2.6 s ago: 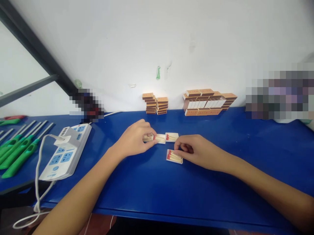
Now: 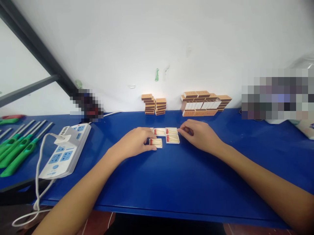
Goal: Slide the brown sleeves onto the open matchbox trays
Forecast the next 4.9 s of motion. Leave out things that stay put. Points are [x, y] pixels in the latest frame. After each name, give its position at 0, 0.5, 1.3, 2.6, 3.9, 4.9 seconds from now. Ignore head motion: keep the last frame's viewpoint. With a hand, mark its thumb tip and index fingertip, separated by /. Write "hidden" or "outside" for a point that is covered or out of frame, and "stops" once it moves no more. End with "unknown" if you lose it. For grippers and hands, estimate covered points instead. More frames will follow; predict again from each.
white tray of matches: hidden hidden hidden hidden [152, 138] [144, 124]
brown matchbox sleeve: [147, 96] [147, 96] [148, 97] [159, 148] [159, 136] [178, 124]
brown matchbox sleeve: [148, 99] [148, 99] [149, 101] [159, 153] stops
brown matchbox sleeve: [150, 102] [150, 102] [149, 104] [160, 156] [161, 159] [161, 159]
left hand: [157, 148]/[157, 143] [163, 132]/[162, 124] [151, 107]/[150, 97] [161, 163]/[154, 149] [163, 144]/[158, 133] [148, 128]/[145, 120]
right hand: [180, 130]/[183, 133] [180, 129]/[183, 132] [182, 128]/[184, 131] [182, 126]/[185, 130] [167, 133]/[169, 134] [182, 121]/[188, 119]

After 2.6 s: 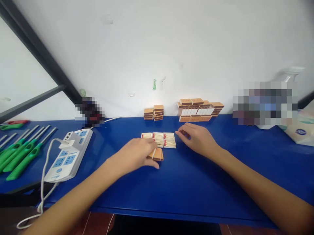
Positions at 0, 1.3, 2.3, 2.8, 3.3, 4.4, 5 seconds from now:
white tray of matches: hidden [151, 143] [144, 130] [147, 137] [144, 143] stops
brown matchbox sleeve: [156, 153] [155, 142] [172, 131] [193, 133] [196, 133] stops
brown matchbox sleeve: [157, 157] [156, 159] [156, 159] [156, 159] [156, 159] [157, 143] [161, 145]
left hand: [159, 167]/[152, 153] [160, 149]/[156, 139] [147, 134]/[144, 126] [151, 142]/[150, 134] [148, 148]/[148, 139] [156, 150]/[155, 140] [159, 153]/[159, 140]
right hand: [178, 132]/[181, 135] [164, 139]/[166, 140] [177, 127]/[184, 125] [195, 125]/[200, 125] [189, 130]/[192, 131] [167, 141]/[168, 136] [165, 141]/[171, 147]

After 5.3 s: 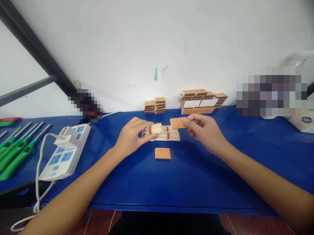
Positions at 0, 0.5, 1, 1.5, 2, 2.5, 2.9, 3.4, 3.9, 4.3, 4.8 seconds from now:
white tray of matches: [155, 129] [147, 120] [149, 122] stops
white tray of matches: hidden hidden hidden hidden hidden [149, 141] [163, 134] [162, 137] [167, 147] [162, 134] [161, 120]
brown matchbox sleeve: [178, 123] [200, 114] [203, 118] stops
brown matchbox sleeve: [163, 153] [163, 153] [163, 153] [163, 153] [163, 153] [158, 137] [173, 129] [174, 129] [206, 110] [205, 114] [205, 114]
smartphone with lit screen: [250, 106] [250, 106] [250, 106] [275, 89] [253, 100] [257, 101] stops
left hand: [156, 135]/[156, 124] [146, 124]/[146, 115] [148, 124]/[146, 117] [148, 123]/[148, 120] [165, 161]/[163, 147] [161, 142]/[158, 133] [163, 142]/[161, 134] [164, 143]/[162, 133] [168, 153]/[167, 142] [163, 138]/[162, 130] [162, 121]/[159, 119]
right hand: [181, 120]/[187, 126] [204, 112]/[210, 118] [221, 105]/[225, 109] [274, 90]/outside [259, 84]/[261, 78] [167, 138]/[165, 143] [176, 127]/[182, 133] [176, 127]/[182, 133] [209, 106]/[216, 113] [212, 106]/[216, 109] [210, 108]/[212, 111]

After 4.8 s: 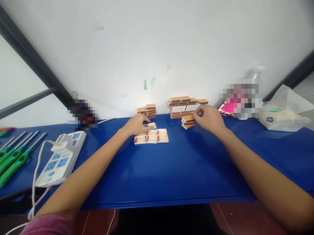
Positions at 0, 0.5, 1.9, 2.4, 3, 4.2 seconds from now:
brown matchbox sleeve: [141, 109] [143, 109] [155, 142] [151, 129] [152, 134] [191, 109]
closed brown matchbox: [142, 112] [143, 113] [155, 149] stops
left hand: [153, 126]/[151, 124] [146, 114]/[143, 110] [162, 150]/[161, 136] [154, 136]/[151, 126] [158, 141]/[154, 129] [155, 137]/[150, 129]
right hand: [194, 113]/[196, 116] [192, 114]/[195, 117] [158, 137]/[158, 135] [162, 129]/[163, 128] [162, 130]/[162, 133] [195, 110]/[198, 108]

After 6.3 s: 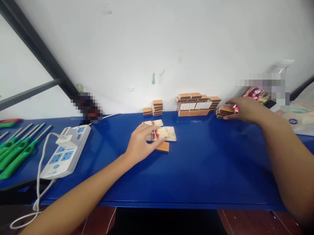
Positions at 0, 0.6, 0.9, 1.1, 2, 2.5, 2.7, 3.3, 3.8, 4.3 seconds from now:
brown matchbox sleeve: [227, 108] [226, 104] [225, 103] [224, 104] [223, 104] [226, 97] [230, 95] [225, 102] stops
right hand: [224, 116]/[225, 106] [225, 111]/[226, 100] [223, 110]/[225, 100] [222, 109]/[225, 99] [220, 107]/[223, 100] [226, 100]/[229, 94] [228, 99]/[232, 93] [228, 104]/[229, 94] [227, 101]/[230, 98] [222, 101]/[225, 101]

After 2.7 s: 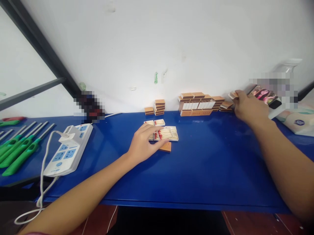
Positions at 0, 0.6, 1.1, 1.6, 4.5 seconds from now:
brown matchbox sleeve: [234, 95] [229, 103] [226, 104] [227, 102] [227, 102]
right hand: [232, 99]/[235, 93] [232, 104]/[233, 94] [231, 101]/[233, 98] [225, 101]/[228, 101] [221, 109]/[231, 105]

